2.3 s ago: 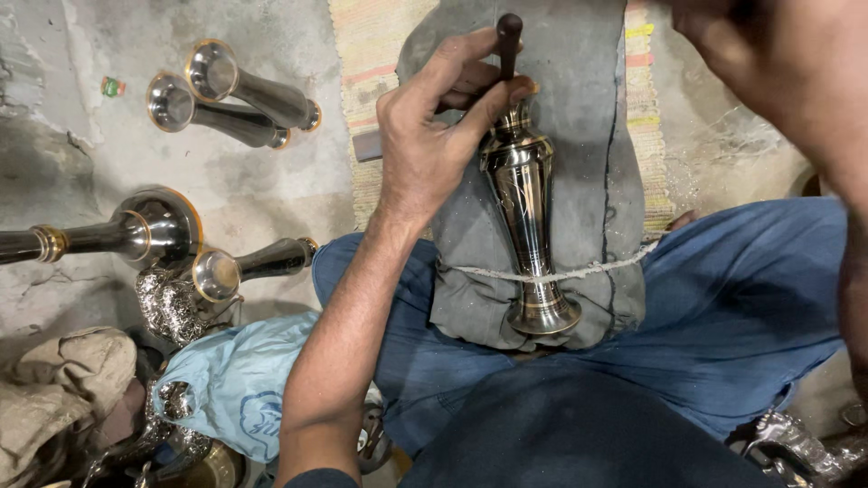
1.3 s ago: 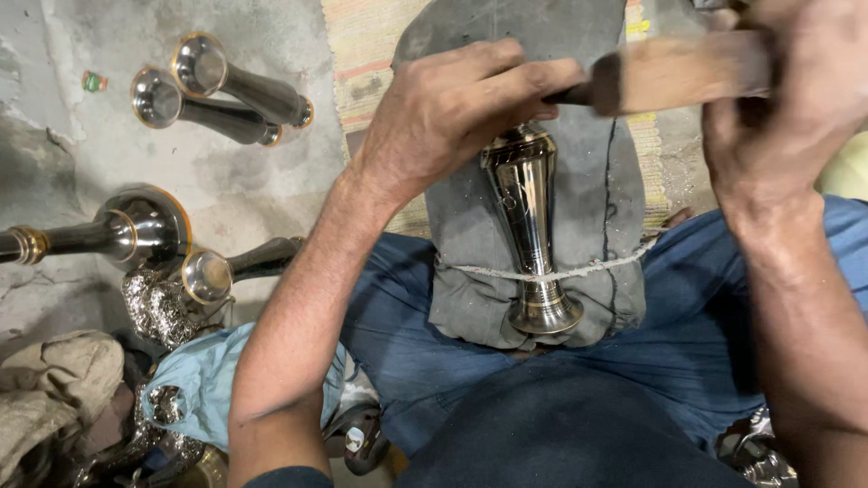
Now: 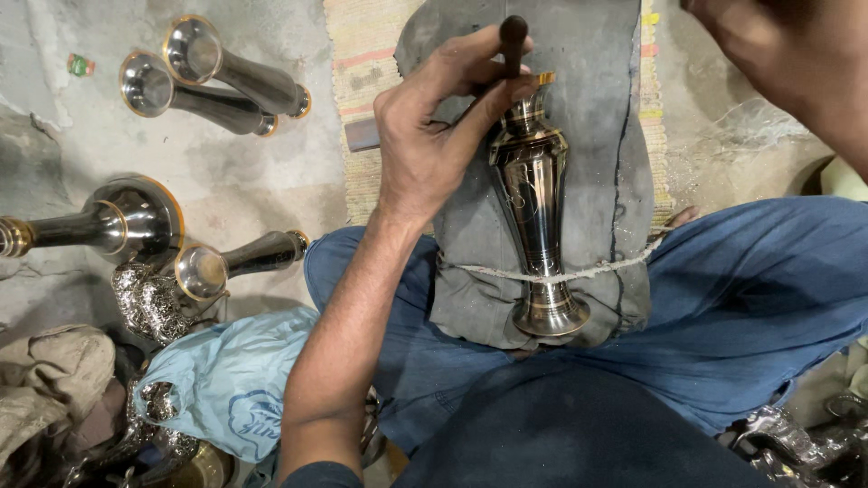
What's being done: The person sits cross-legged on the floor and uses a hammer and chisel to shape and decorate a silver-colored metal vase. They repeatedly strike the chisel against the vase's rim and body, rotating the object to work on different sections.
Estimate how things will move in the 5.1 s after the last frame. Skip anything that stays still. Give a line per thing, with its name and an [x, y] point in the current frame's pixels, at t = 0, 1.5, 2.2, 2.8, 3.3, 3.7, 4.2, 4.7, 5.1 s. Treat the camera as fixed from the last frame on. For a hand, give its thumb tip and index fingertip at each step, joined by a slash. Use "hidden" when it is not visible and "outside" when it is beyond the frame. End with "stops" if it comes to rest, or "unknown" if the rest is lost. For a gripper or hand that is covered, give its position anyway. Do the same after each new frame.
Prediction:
metal chisel: [513, 57] [564, 61] [522, 45] [524, 42] [533, 55] [546, 86] [539, 67] [531, 67] [503, 57]
wooden mallet stick: hidden [675, 47] [658, 24] [675, 26] [724, 57] [680, 72] [743, 38] [644, 29] [585, 23]
left hand: [514, 88]/[500, 40] [550, 86]/[570, 30] [518, 75]/[517, 10] [521, 74]/[516, 11] [523, 83]/[532, 25] [528, 101]/[552, 59] [532, 91]/[532, 39] [523, 86]/[524, 45] [506, 77]/[490, 37]
right hand: [729, 24]/[737, 0] [659, 98]/[698, 51] [698, 61]/[717, 56] [706, 61]/[718, 53] [713, 101]/[743, 59] [722, 79]/[747, 29] [733, 53]/[751, 31] [729, 45]/[747, 27] [719, 61]/[746, 33]

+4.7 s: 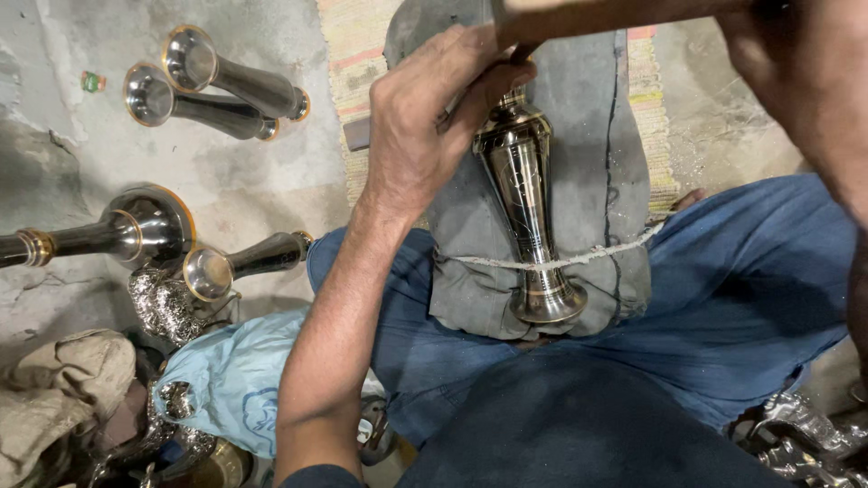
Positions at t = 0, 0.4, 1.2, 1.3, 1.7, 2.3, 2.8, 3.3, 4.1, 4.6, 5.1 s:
metal chisel: [519, 56] [491, 48] [490, 48] [503, 53] hidden hidden hidden hidden [358, 70] [520, 18] [544, 42]
wooden mallet stick: [637, 11] [575, 9] [668, 7] [651, 11] [652, 29] [618, 23] [523, 23] [436, 36] [512, 67] [600, 53] [691, 23]
left hand: [513, 76]/[509, 34] [496, 68]/[477, 28] [500, 77]/[494, 31] [503, 76]/[499, 28] [510, 94]/[512, 59] [512, 85]/[503, 53] [503, 80]/[484, 53] [481, 72]/[460, 55] [409, 83]/[391, 62] [514, 60]/outside [526, 75]/[541, 12]
right hand: [727, 21]/[745, 1] [716, 38]/[742, 7] [694, 38]/outside [696, 42]/outside [697, 49]/outside [686, 74]/outside [653, 103]/[708, 9] [628, 128]/[680, 23] [558, 128]/[578, 2] [560, 103]/[572, 25] [683, 72]/[722, 26]

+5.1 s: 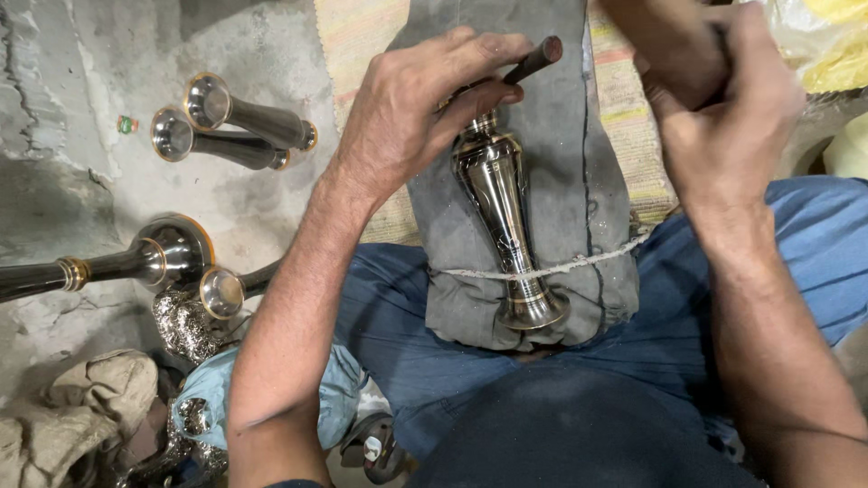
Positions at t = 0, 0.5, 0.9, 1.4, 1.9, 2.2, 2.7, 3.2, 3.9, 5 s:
metal chisel: [522, 69] [514, 69] [495, 65] [509, 53] [487, 70] [490, 73] [473, 72] [458, 71] hidden [528, 63]
wooden mallet stick: [667, 43] [646, 42] [622, 22] [716, 32] [662, 39] [707, 37] [618, 30] hidden hidden [690, 36]
left hand: [509, 99]/[516, 43] [511, 97]/[510, 40] [495, 90]/[483, 43] [504, 85]/[496, 28] [490, 94]/[485, 47] [491, 103]/[482, 54] [499, 100]/[486, 54] [477, 92]/[460, 67] [470, 110]/[465, 90] [517, 91]/[521, 36]
right hand: [666, 88]/[696, 45] [710, 75]/[727, 25] [701, 50]/[711, 14] [693, 77]/[713, 36] [686, 87]/[709, 40] [680, 87]/[711, 31] [668, 75]/outside [643, 93]/[683, 4] unknown

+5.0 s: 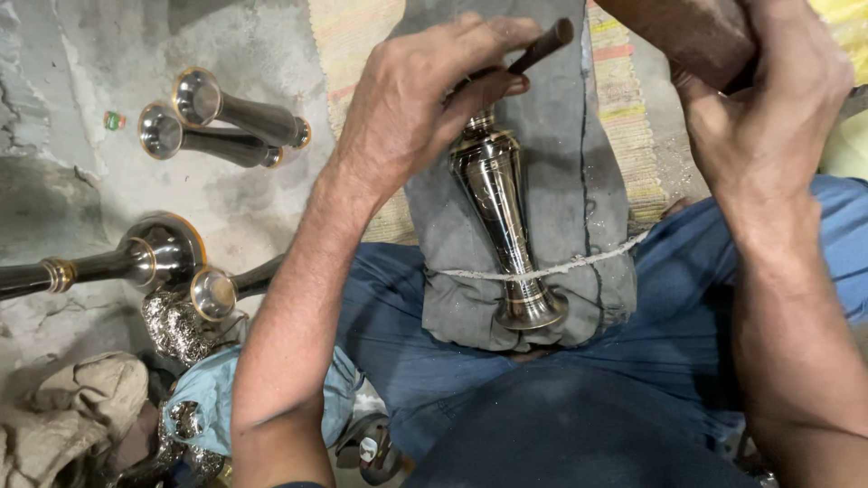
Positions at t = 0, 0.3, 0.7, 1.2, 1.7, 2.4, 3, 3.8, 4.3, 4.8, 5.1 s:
metal chisel: [526, 60] [534, 64] [520, 61] [493, 46] [519, 66] [509, 72] [520, 67] [473, 59] [476, 68] [392, 41] [510, 53]
wooden mallet stick: [689, 33] [665, 50] [658, 36] [662, 37] [666, 39] [736, 28] [761, 23] [650, 28] [589, 31] [541, 85] [615, 41]
left hand: [515, 88]/[519, 31] [522, 90]/[531, 31] [515, 88]/[515, 34] [495, 75]/[482, 19] [512, 95]/[506, 41] [501, 99]/[502, 45] [517, 93]/[508, 36] [482, 84]/[461, 49] [477, 105]/[473, 69] [421, 69]/[399, 37] [510, 86]/[504, 21]
right hand: [701, 85]/[731, 18] [687, 71]/[721, 51] [694, 60]/[719, 29] [702, 52]/[720, 23] [697, 98]/[716, 76] [720, 75]/[748, 22] [706, 94]/[752, 19] [658, 102]/outside [622, 111]/outside [518, 167]/[505, 64] [568, 95]/[609, 3]

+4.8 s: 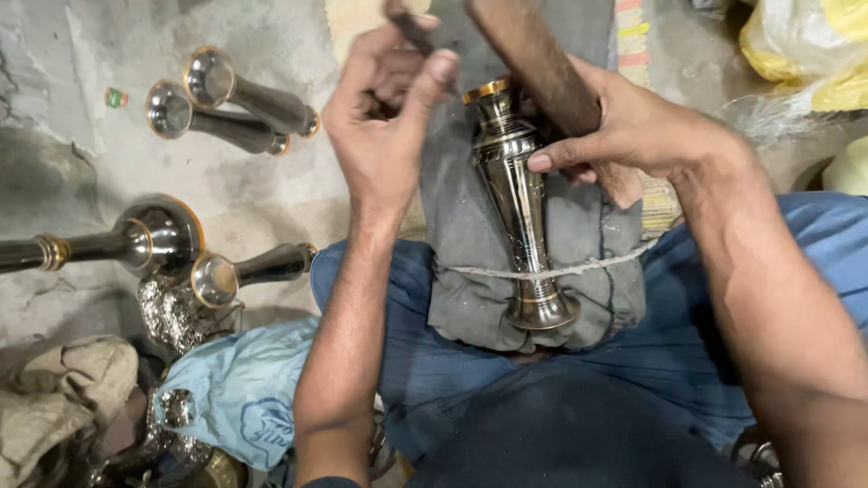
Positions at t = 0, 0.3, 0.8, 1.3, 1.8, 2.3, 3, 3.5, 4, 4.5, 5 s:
metal chisel: [414, 33] [532, 52] [558, 60] [547, 52] [508, 43] [535, 45] [525, 60] [535, 71] [490, 61] [502, 54] [476, 38]
wooden mallet stick: [556, 88] [633, 49] [702, 63] [676, 39] [722, 33] [666, 31] [704, 35] [672, 33] [629, 25] [589, 17] [585, 41]
left hand: [441, 63]/[421, 29] [529, 86]/[529, 20] [539, 90]/[553, 29] [536, 81]/[541, 25] [509, 71]/[498, 17] [527, 79]/[527, 19] [514, 91]/[520, 36] [522, 98]/[526, 40] [495, 88]/[486, 42] [500, 85]/[491, 41] [474, 91]/[477, 70]
right hand: [528, 168]/[520, 65] [583, 100]/[629, 11] [692, 81]/[739, 44] [706, 80]/[740, 68] [712, 63]/[735, 49] [716, 92]/[732, 64] [717, 86]/[747, 33] [755, 77]/[785, 34] [703, 13]/[717, 14] [688, 36]/[702, 17] [617, 103]/[648, 27]

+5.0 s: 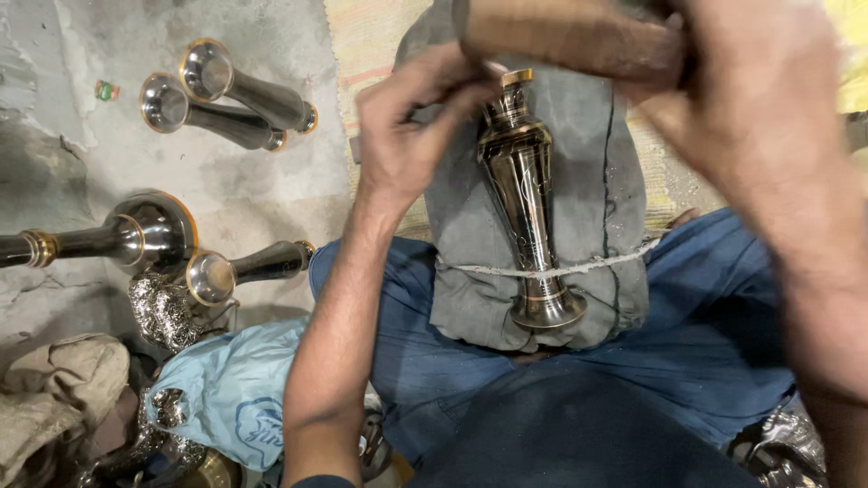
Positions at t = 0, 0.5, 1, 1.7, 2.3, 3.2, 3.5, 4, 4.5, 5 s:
metal chisel: [481, 35] [454, 19] [552, 56] [573, 60] [525, 46] [536, 37] [544, 48] [508, 48] [538, 67] [488, 62]
wooden mallet stick: [590, 41] [561, 81] [679, 51] [730, 71] [705, 27] [739, 31] [659, 50] [688, 40] [682, 37] [757, 24]
left hand: [477, 89]/[481, 67] [477, 59]/[453, 11] [536, 85]/[545, 22] [548, 88]/[566, 32] [519, 82]/[519, 23] [531, 71]/[530, 9] [535, 85]/[535, 22] [505, 81]/[507, 25] [534, 92]/[537, 33] [499, 88]/[489, 41]
right hand: [620, 103]/[654, 27] [549, 149]/[539, 71] [693, 97]/[721, 48] [703, 115]/[733, 96] [719, 73]/[738, 75] [713, 63]/[732, 53] [706, 86]/[739, 57] [718, 93]/[748, 43] [733, 80]/[768, 27] [707, 65]/[751, 7]

